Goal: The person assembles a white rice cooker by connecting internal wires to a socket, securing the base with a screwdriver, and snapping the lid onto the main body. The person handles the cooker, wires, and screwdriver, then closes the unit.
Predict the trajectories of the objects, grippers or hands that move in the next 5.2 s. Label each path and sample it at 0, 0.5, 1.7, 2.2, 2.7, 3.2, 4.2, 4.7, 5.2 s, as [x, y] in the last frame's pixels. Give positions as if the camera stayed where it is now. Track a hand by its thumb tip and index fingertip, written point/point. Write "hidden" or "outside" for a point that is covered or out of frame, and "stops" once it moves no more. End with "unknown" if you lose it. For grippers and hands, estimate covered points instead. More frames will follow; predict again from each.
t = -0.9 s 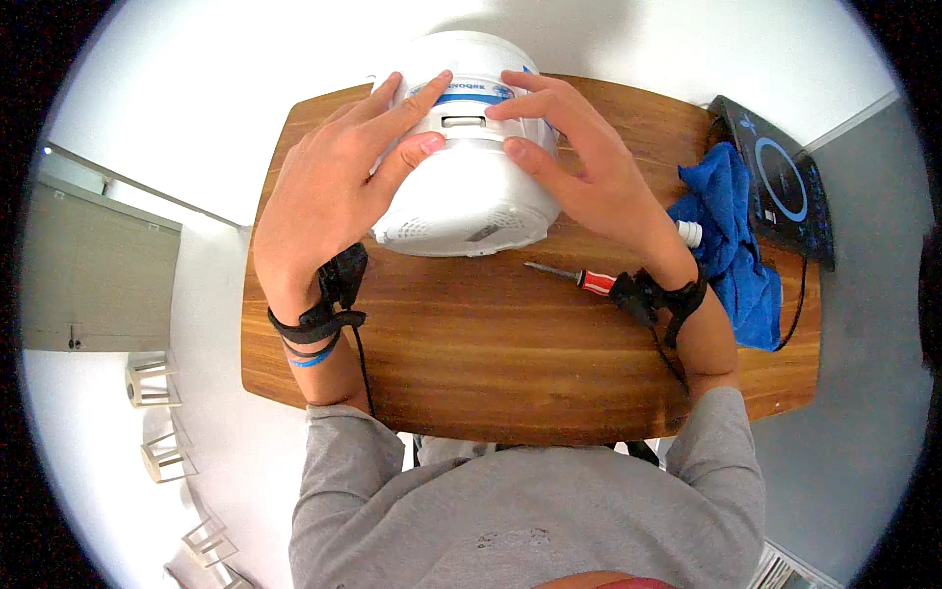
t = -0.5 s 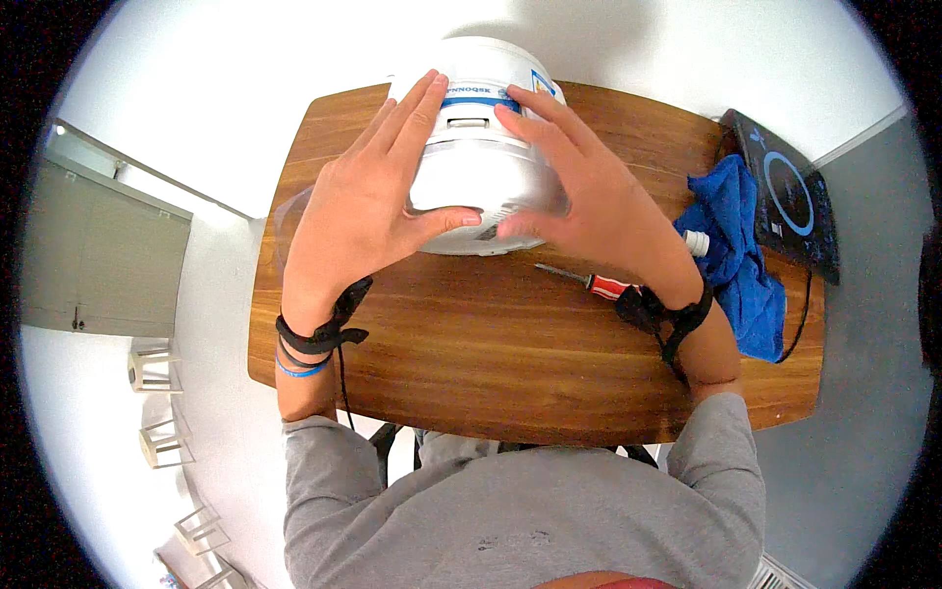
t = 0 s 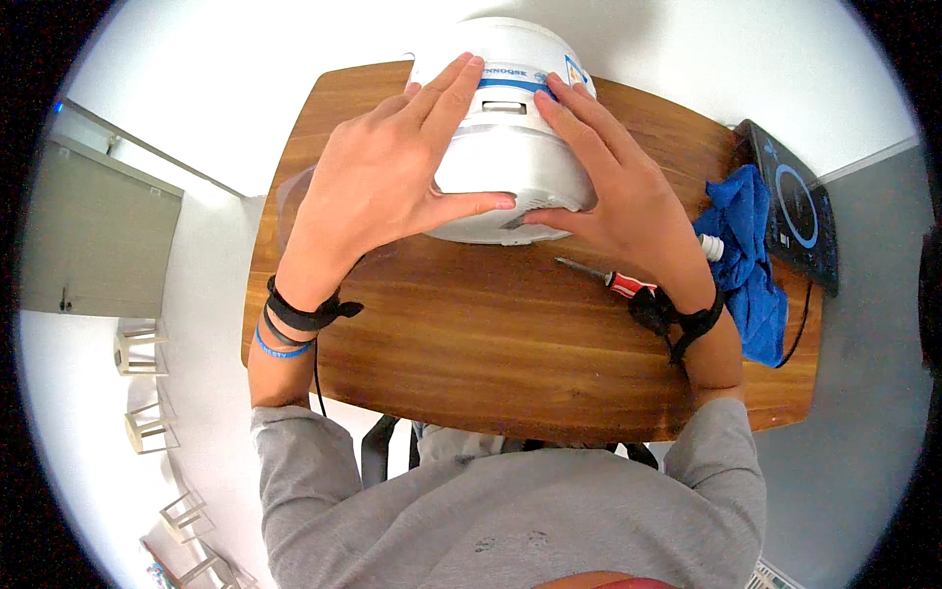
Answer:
white rice cooker: [497, 135] [512, 129] [519, 127] [545, 113] [537, 106] [543, 97] [533, 114] [502, 94] [497, 82]
left hand: [496, 197]/[481, 58] [500, 203]/[500, 88] [498, 186]/[501, 91] [524, 161]/[543, 65] [481, 89]/[466, 46] [494, 151]/[457, 54] [462, 185]/[448, 37] [460, 172]/[433, 53] [496, 219]/[507, 90]
right hand: [536, 219]/[537, 97] [550, 212]/[562, 96] [553, 211]/[566, 101] [596, 189]/[596, 106] [622, 124]/[635, 80] [610, 150]/[648, 58] [580, 201]/[620, 71] [550, 194]/[581, 80] [572, 201]/[584, 88]

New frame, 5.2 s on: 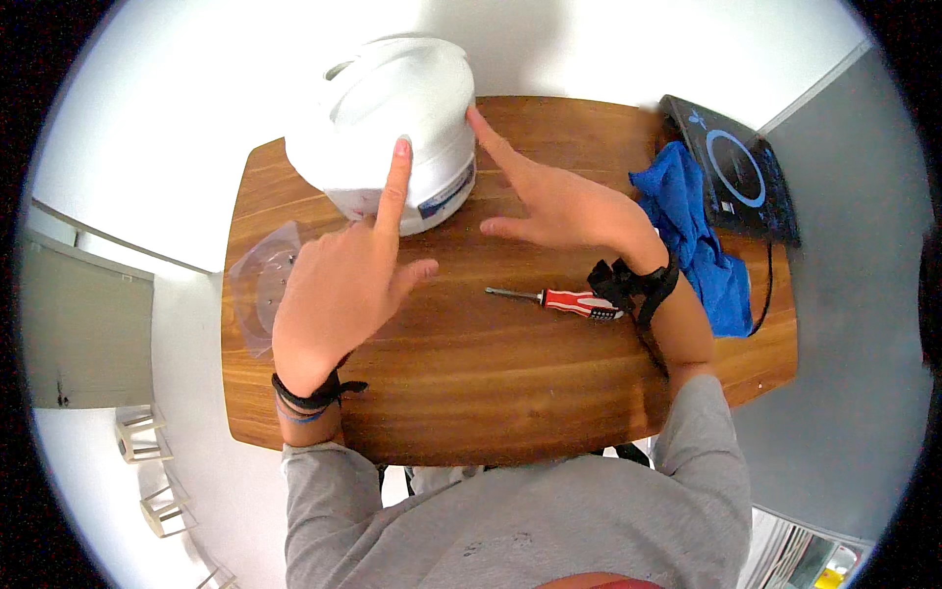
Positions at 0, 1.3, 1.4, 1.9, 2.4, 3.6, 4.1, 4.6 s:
white rice cooker: [386, 135] [373, 113] [378, 108] [371, 130] [394, 156] [418, 195] [423, 195] [423, 204]
small white steam valve cap: hidden [616, 224] [590, 213] [416, 90] [432, 110] [391, 147] [402, 141] [409, 142]
left hand: [415, 266]/[393, 143] [333, 113]/[293, 81] [348, 124]/[303, 81] [405, 178]/[380, 121] [361, 156]/[327, 100] [364, 244]/[346, 148] [365, 237]/[353, 155] [380, 237]/[367, 156]
right hand: [487, 230]/[473, 116] [620, 232]/[611, 204] [597, 225]/[587, 192] [417, 121]/[421, 76] [436, 130]/[441, 83] [418, 156]/[373, 131] [397, 157]/[386, 125] [408, 155]/[374, 120]

